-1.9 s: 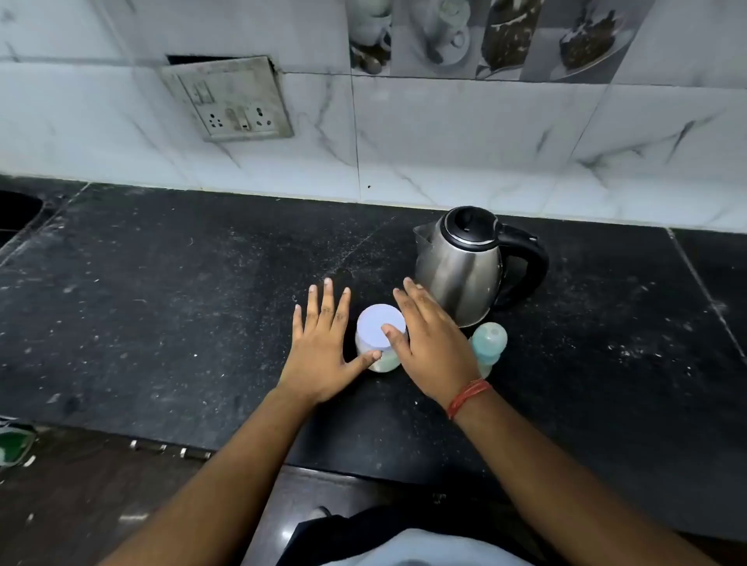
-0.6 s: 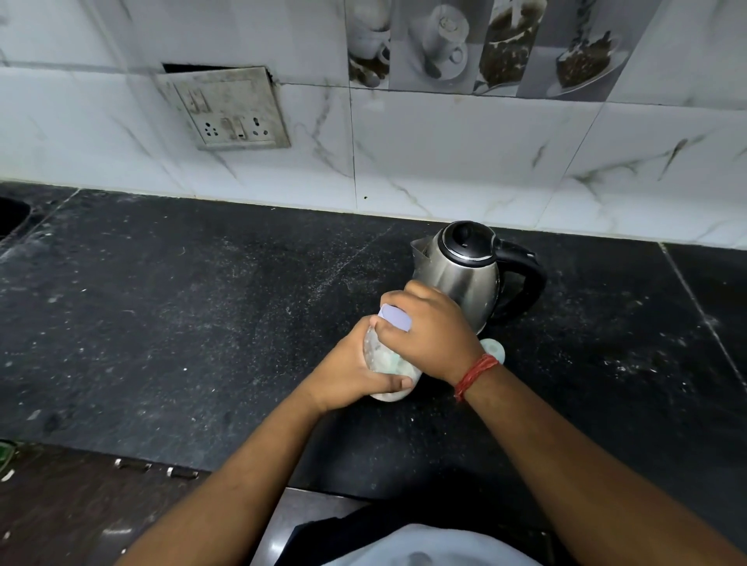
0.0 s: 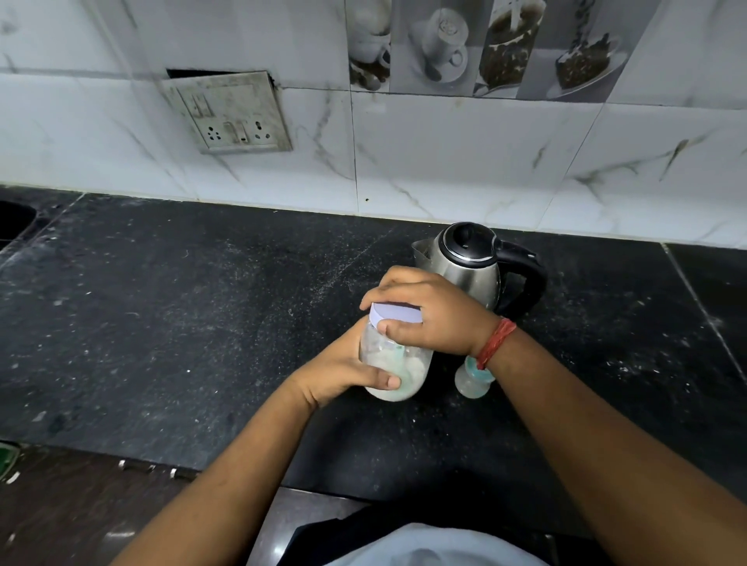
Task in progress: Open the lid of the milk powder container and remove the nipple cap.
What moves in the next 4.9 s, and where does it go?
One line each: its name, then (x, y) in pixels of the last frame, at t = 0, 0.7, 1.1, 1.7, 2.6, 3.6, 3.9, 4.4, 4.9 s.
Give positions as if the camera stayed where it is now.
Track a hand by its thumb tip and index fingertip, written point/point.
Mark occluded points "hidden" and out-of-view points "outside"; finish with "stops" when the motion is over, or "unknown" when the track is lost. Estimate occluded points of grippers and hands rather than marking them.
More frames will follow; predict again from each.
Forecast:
clear milk powder jar: (394, 359) (385, 352) (389, 355) (390, 346) (363, 329) (342, 356) stops
lavender jar lid: (396, 313) (396, 317) (401, 319) (404, 313) (422, 294) (396, 371) (402, 368) stops
mint green measuring scoop: hidden hidden hidden hidden (361, 327) (342, 348) stops
left hand: (396, 384)/(404, 326) (395, 381)/(382, 318) (399, 386)/(387, 319) (405, 380)/(389, 314) (383, 367)/(357, 306) (356, 395)/(330, 337) (328, 352)/(298, 307) (438, 340)/(415, 280) (481, 381)/(455, 320)
right hand: (378, 319)/(362, 306) (400, 347)/(385, 280) (401, 353)/(407, 271) (402, 347)/(415, 269) (404, 316)/(432, 277) (385, 391)/(408, 342) (397, 374)/(414, 332) (452, 346)/(465, 310) (489, 379)/(514, 342)

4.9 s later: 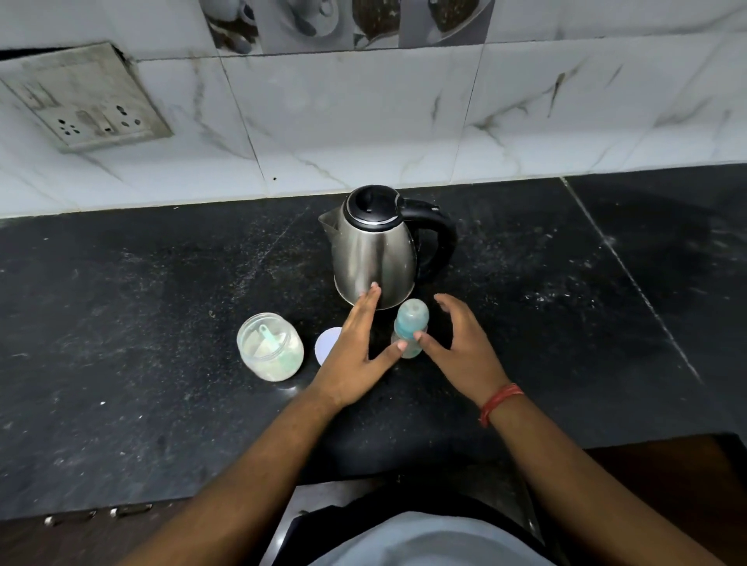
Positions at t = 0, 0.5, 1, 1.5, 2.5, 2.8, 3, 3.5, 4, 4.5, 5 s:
clear baby bottle: (407, 345) (391, 348) (360, 351) (365, 354) (347, 340) (347, 336) (356, 326) (364, 320) (360, 320) (354, 311) (354, 314)
clear nipple cap: (413, 313) (400, 310) (383, 319) (400, 309) (437, 337) (436, 338) (435, 339) (433, 342) stops
bottle nipple with blue ring: (410, 328) (397, 324) (369, 333) (376, 330) (350, 307) (353, 305) (372, 299) (374, 286) (374, 280) (363, 276) (363, 280)
left hand: (406, 341)/(375, 287) (391, 354)/(369, 293) (377, 358)/(369, 320) (390, 360)/(379, 338) (370, 335)/(355, 298) (373, 333)/(354, 298) (384, 331)/(370, 300) (382, 329)/(372, 301) (384, 335)/(386, 300) (385, 320)/(369, 284) (387, 323)/(369, 287)
right hand: (417, 336)/(435, 296) (390, 335)/(398, 303) (360, 320)/(371, 309) (377, 308)/(382, 309) (429, 351)/(441, 314) (405, 313)/(409, 305) (359, 316)/(375, 303) (347, 293)/(369, 297) (349, 292)/(363, 283) (355, 282)/(370, 272) (365, 291)/(350, 269)

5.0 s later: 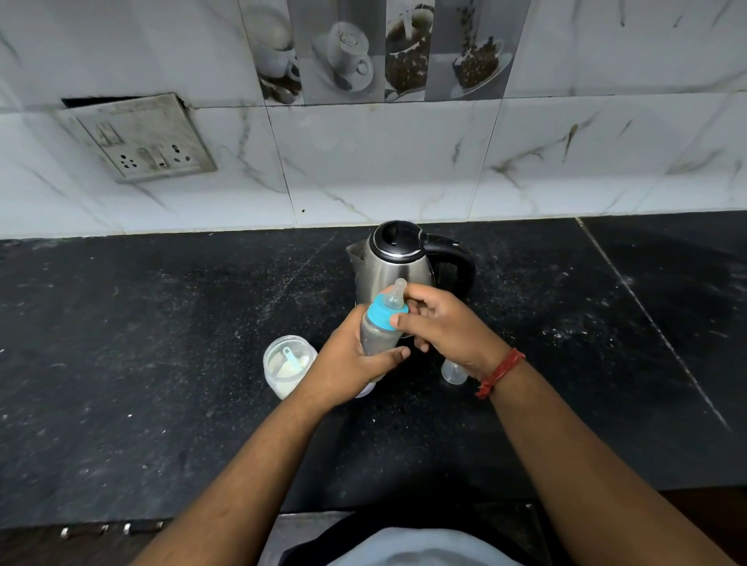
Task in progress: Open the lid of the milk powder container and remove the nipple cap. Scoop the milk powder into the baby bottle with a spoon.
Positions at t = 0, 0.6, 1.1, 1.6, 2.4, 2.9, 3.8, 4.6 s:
clear baby bottle: (377, 340) (374, 339) (376, 338) (377, 338) (377, 336) (380, 333) (392, 360) (394, 359)
bottle nipple with blue ring: (389, 308) (385, 307) (387, 307) (387, 306) (388, 305) (405, 291) (422, 361) (424, 366)
left hand: (409, 349)/(392, 315) (404, 349)/(388, 311) (407, 350)/(391, 314) (405, 348)/(390, 313) (407, 348)/(389, 313) (407, 350)/(389, 317) (405, 374)/(398, 351) (402, 375)/(381, 320)
right hand: (389, 319)/(376, 297) (386, 320)/(381, 294) (376, 324)/(388, 277) (383, 323)/(390, 275) (380, 326)/(388, 280) (400, 309)/(402, 277) (419, 374)/(419, 341) (421, 374)/(432, 319)

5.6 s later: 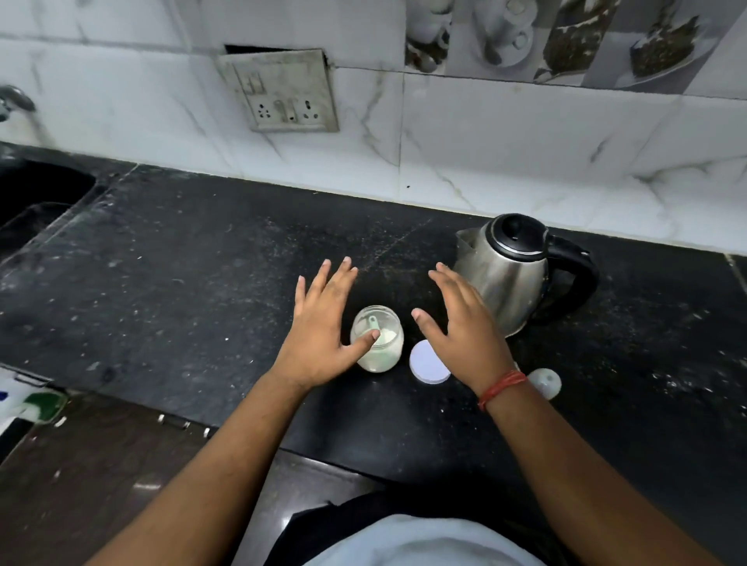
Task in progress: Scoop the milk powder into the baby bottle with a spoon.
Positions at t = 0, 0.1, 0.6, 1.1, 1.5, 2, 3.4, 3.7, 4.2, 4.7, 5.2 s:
clear milk powder jar: (378, 340) (378, 340) (378, 340) (372, 339) (376, 332) (399, 327) (419, 324) (421, 322) (417, 316) (408, 315) (404, 316)
mint green measuring scoop: (373, 326) (373, 326) (373, 326) (370, 334) (374, 332) (398, 327) (421, 325) (423, 325) (423, 314) (424, 312) (418, 316)
left hand: (378, 326)/(351, 267) (369, 333)/(340, 270) (368, 351)/(337, 281) (386, 362)/(359, 298) (396, 355)/(380, 307) (418, 347)/(405, 294) (438, 349)/(423, 290) (441, 347)/(426, 290) (435, 339)/(411, 285) (428, 335)/(402, 283) (424, 334)/(397, 285)
right hand: (416, 310)/(430, 272) (402, 310)/(417, 273) (381, 324)/(398, 284) (382, 323)/(385, 306) (390, 316)/(387, 301) (410, 330)/(402, 311) (434, 320)/(430, 316) (435, 320)/(430, 318) (441, 303)/(440, 305) (448, 303)/(445, 306) (439, 309)/(436, 312)

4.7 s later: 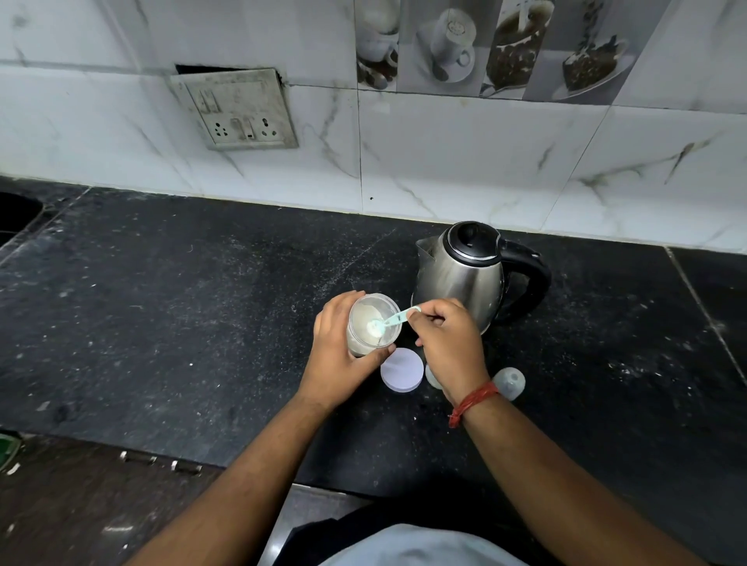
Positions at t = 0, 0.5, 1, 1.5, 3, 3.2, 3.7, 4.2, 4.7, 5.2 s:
clear milk powder jar: (372, 326) (369, 327) (345, 335) (337, 344) stops
clear baby bottle: (432, 376) (432, 376) (432, 376) (432, 376) (432, 376) (461, 359) (459, 348) (445, 335) stops
mint green measuring scoop: (389, 322) (384, 327) (394, 316) (402, 319) (491, 330) (494, 331) (495, 325) (472, 316) (456, 321) (476, 312)
left hand: (394, 344)/(366, 294) (390, 343)/(361, 297) (367, 350)/(340, 313) (357, 354)/(313, 314) (455, 377)/(435, 319) (461, 379)/(444, 336) (460, 364)/(455, 331) (451, 346)/(442, 308) (453, 342)/(445, 306) (457, 344)/(448, 304)
right hand: (411, 311)/(408, 315) (403, 318)/(400, 321) (421, 319)/(419, 317) (429, 323)/(428, 321) (519, 339)/(518, 337) (523, 340)/(522, 338) (525, 333)/(524, 329) (503, 313)/(500, 317) (480, 327)/(474, 321) (508, 314)/(502, 318)

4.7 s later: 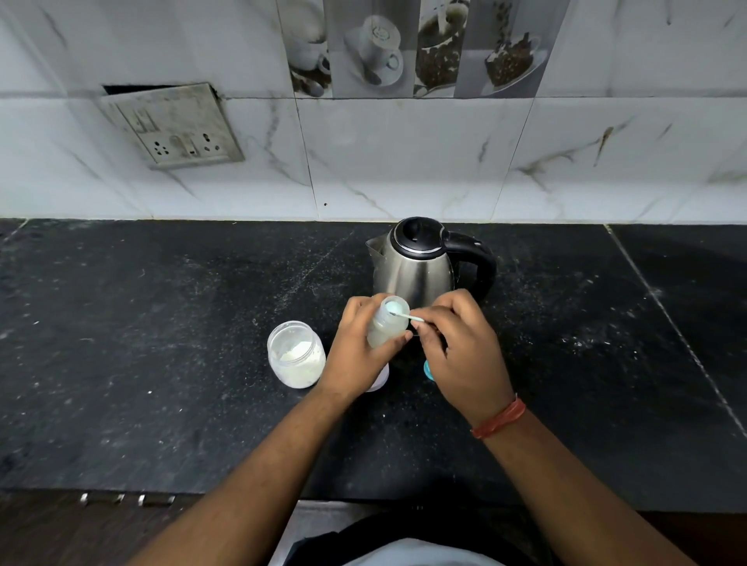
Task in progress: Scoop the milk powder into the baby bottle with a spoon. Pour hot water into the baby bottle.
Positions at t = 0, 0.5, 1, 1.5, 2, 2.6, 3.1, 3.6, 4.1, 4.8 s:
clear baby bottle: (389, 323) (392, 325) (401, 342) (408, 352) (408, 351) (401, 354) stops
mint green measuring scoop: (404, 314) (423, 303) (468, 316) (476, 323) (461, 322) (400, 312) (296, 331) (299, 343) stops
left hand: (407, 334)/(396, 301) (412, 336)/(400, 298) (414, 353)/(408, 326) (417, 365)/(413, 337) (417, 354)/(401, 314) (372, 329)/(349, 280) (270, 344)/(240, 299) (275, 352)/(243, 306) (353, 336)/(327, 279) (419, 366)/(400, 314)
right hand: (427, 317)/(420, 311) (452, 301)/(447, 305) (495, 319)/(492, 319) (503, 325)/(500, 325) (487, 322)/(484, 322) (426, 308)/(423, 308) (311, 322)/(306, 323) (304, 328)/(302, 324) (376, 313)/(372, 308) (475, 296)/(476, 288)

